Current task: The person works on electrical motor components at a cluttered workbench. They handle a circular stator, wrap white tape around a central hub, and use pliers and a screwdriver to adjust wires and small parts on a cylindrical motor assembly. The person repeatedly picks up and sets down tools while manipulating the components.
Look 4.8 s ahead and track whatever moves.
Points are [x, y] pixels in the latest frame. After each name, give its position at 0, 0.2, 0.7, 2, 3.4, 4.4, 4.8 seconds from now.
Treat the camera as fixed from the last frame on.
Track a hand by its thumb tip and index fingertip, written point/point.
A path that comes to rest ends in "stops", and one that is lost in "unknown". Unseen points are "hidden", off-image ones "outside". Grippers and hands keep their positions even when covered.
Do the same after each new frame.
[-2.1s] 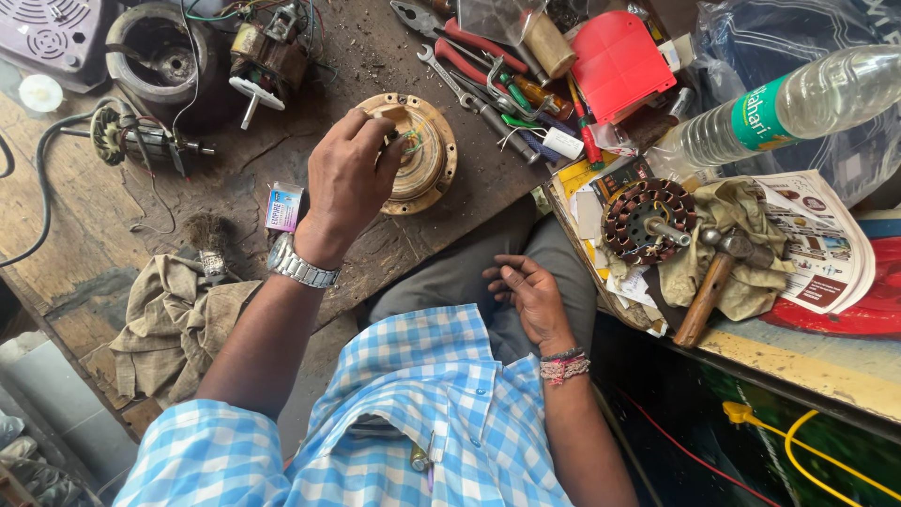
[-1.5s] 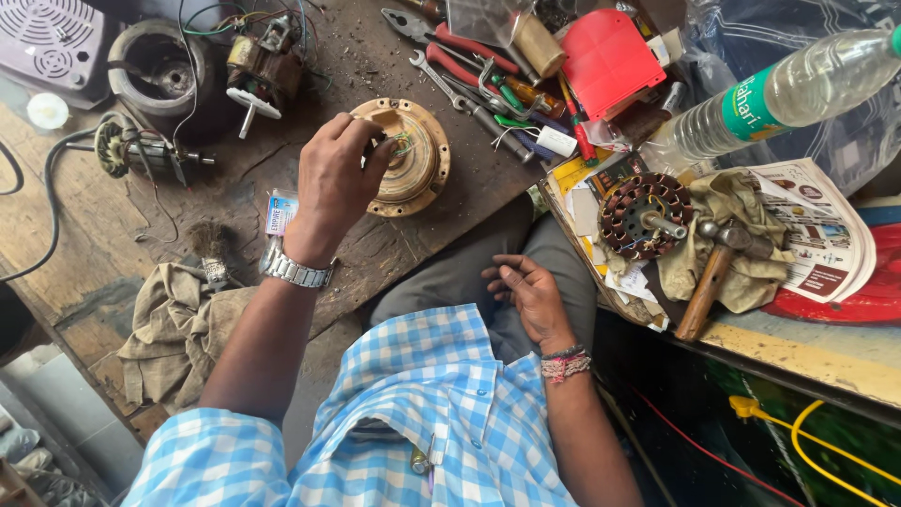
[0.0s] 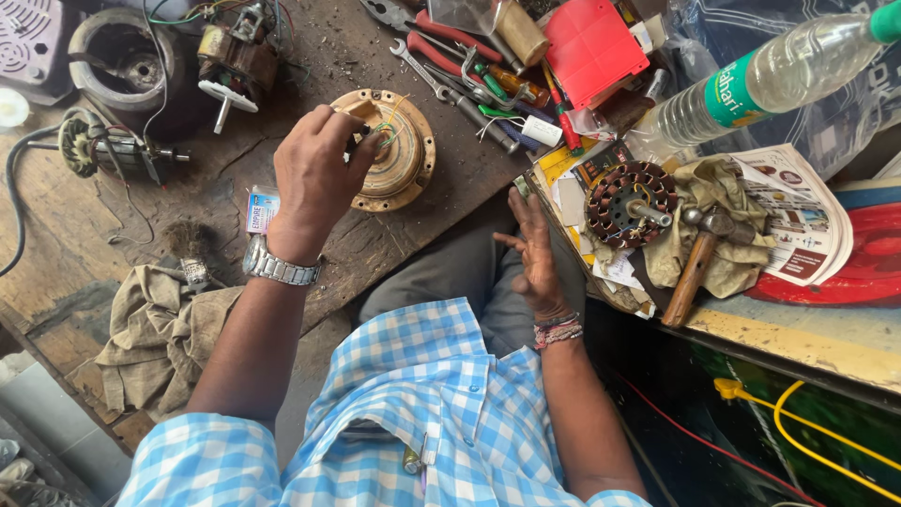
white cylindrical capacitor: [542, 131] [542, 131] [542, 131] [542, 131] [542, 131] [551, 123] [447, 79]
left hand: [381, 137]/[362, 127] [383, 154]/[341, 98] [385, 169]/[341, 71] [384, 159]/[342, 109] [372, 162]/[344, 142] [375, 160]/[359, 121] [377, 161]/[362, 123]
right hand: [521, 287]/[532, 194] [524, 277]/[533, 190] [533, 265]/[539, 187] [491, 241]/[515, 195] [487, 237]/[493, 213] [543, 131]/[554, 103] [463, 99]/[474, 71]

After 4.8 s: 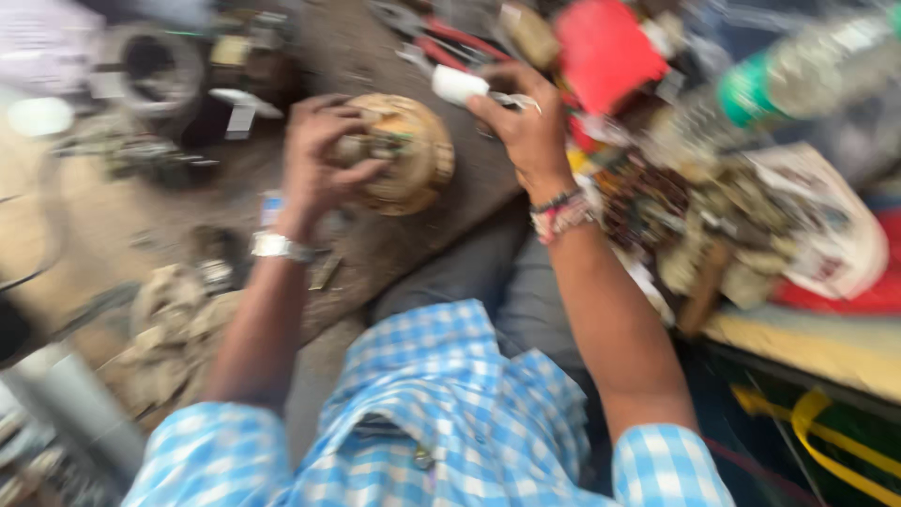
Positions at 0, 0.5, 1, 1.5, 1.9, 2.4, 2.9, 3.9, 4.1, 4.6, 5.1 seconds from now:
white cylindrical capacitor: [459, 86] [401, 120] [393, 124] [387, 122] [375, 117] [372, 125] [365, 121] [360, 208] stops
left hand: [392, 166]/[376, 128] [385, 168]/[356, 112] [393, 179]/[362, 104] [400, 174]/[381, 103] [399, 165]/[369, 106] [398, 159]/[367, 109] [397, 149]/[353, 91] [410, 201]/[321, 165] [410, 210]/[321, 168] [421, 223]/[334, 180] [322, 167]/[294, 151]
right hand: [476, 104]/[487, 77] [410, 126]/[402, 98] [405, 126]/[398, 107] [404, 131]/[394, 106] [450, 122]/[459, 78] [518, 249]/[521, 224] [511, 249]/[541, 174] [514, 204]/[525, 172] [565, 198]/[483, 178] [496, 150]/[493, 138] [445, 154]/[453, 134]

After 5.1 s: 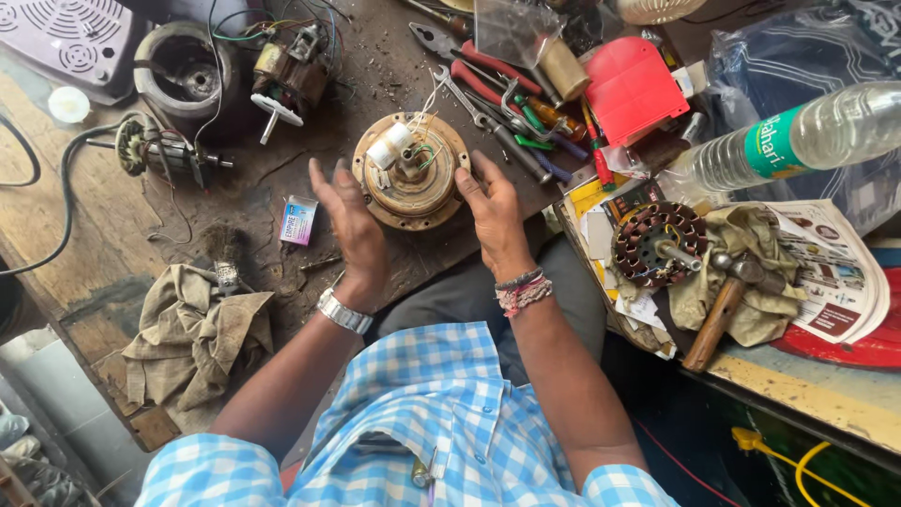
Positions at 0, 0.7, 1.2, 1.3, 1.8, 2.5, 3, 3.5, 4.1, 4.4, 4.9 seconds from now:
round beige fan motor housing: [411, 170] [399, 245] [383, 246] stops
worn paintbrush: [227, 270] [227, 270] hidden hidden hidden [226, 282] [210, 240] [553, 153] [473, 85] [438, 78] [423, 107]
left hand: [341, 177]/[313, 158] [370, 247]/[314, 207] [219, 229]/[217, 165] [208, 198]/[207, 153] [292, 186]/[289, 179] [245, 229]/[224, 232] [222, 218]/[174, 167] [484, 200]/[469, 123] [401, 304]/[336, 248] stops
right hand: [461, 174]/[470, 154] [454, 270]/[458, 243] [425, 293]/[435, 229] [446, 286]/[449, 226] [595, 283]/[591, 266] [478, 317]/[473, 303] [474, 309]/[470, 295] [599, 127]/[565, 134] [461, 90]/[471, 84] [422, 88]/[441, 77] [402, 109]/[431, 113]

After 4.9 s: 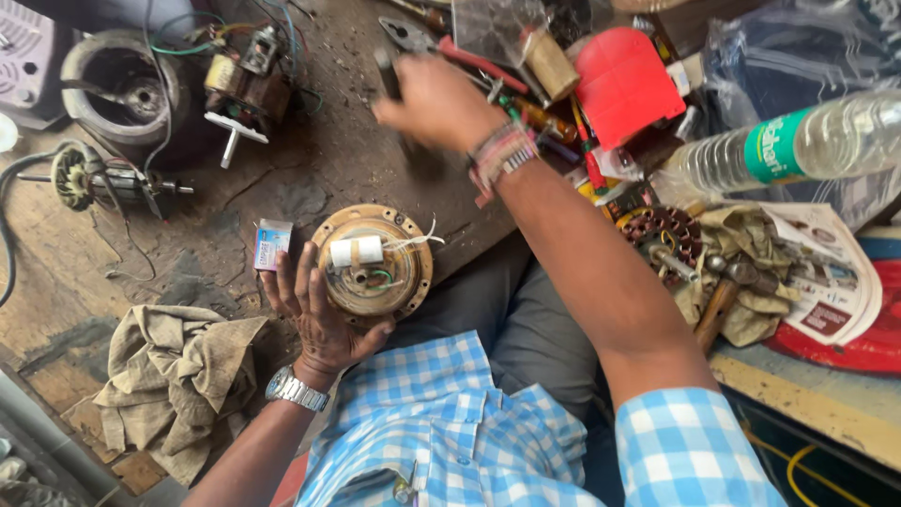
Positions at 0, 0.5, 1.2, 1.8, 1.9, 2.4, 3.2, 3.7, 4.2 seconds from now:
worn paintbrush: [397, 101] [355, 72] [326, 68] [381, 115] [391, 103] [567, 198] [443, 156] [372, 68] [355, 52]
right hand: [375, 107]/[407, 108] [335, 79]/[362, 58] [315, 90]/[334, 77] [361, 112]/[380, 109] [365, 105]/[366, 86] [545, 198]/[553, 191] [431, 156]/[446, 143] [329, 68]/[374, 69] [345, 61]/[325, 43]

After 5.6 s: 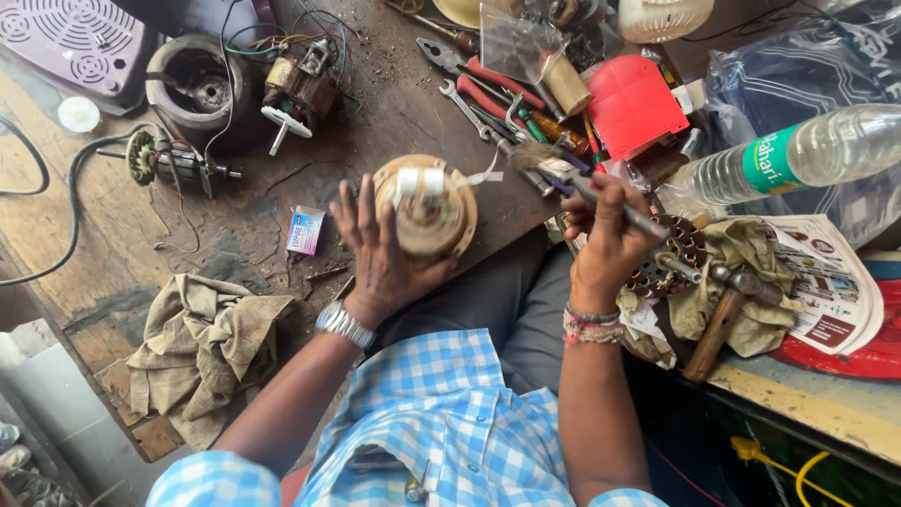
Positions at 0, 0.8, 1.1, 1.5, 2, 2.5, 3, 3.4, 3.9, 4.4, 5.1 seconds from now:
round beige fan motor housing: [424, 210] [441, 158] [441, 158] [441, 158] [441, 158] [441, 158] [453, 154] [332, 225] [214, 255] stops
worn paintbrush: [580, 184] [261, 163] [230, 168] [216, 205] [129, 257] stops
left hand: [452, 262]/[387, 204] [298, 184]/[298, 183] [241, 203]/[221, 182] [211, 234]/[194, 223] [330, 220]/[308, 166] [397, 149]/[370, 115] [429, 180]/[418, 145] [288, 265]/[293, 228] [142, 289]/[133, 255] [297, 134]/[366, 40] [289, 138]/[362, 37]
right hand: [616, 188]/[600, 178] [391, 304]/[380, 267] [481, 277]/[495, 238] [493, 273]/[502, 241] [496, 271]/[498, 248] [495, 263]/[493, 248] [501, 254]/[498, 238] [506, 258]/[506, 239] [499, 260]/[496, 243] [503, 266]/[501, 251] [497, 265]/[496, 245]

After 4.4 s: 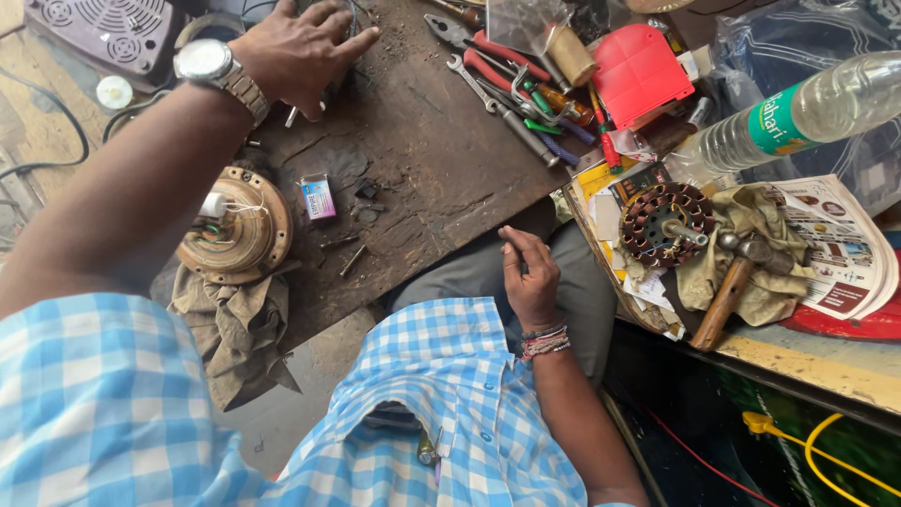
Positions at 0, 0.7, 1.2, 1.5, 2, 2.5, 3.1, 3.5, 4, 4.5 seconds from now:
small mixer motor with coloured wires: [321, 73] [312, 78] [441, 134] [469, 154] [464, 155] [470, 156] [466, 155] stops
left hand: [309, 116]/[375, 23] [302, 120]/[371, 21] [447, 175]/[459, 32] [481, 189]/[459, 72] [428, 184]/[404, 107] [400, 133]/[396, 118] [451, 157]/[413, 109] [458, 231]/[455, 214] [473, 177]/[422, 109] [469, 185]/[432, 105]
right hand: [509, 243]/[506, 228] [502, 243]/[502, 223] [501, 236]/[505, 217] [459, 227]/[509, 177] [467, 201]/[506, 167] [468, 202]/[509, 169] [466, 200]/[505, 168] stops

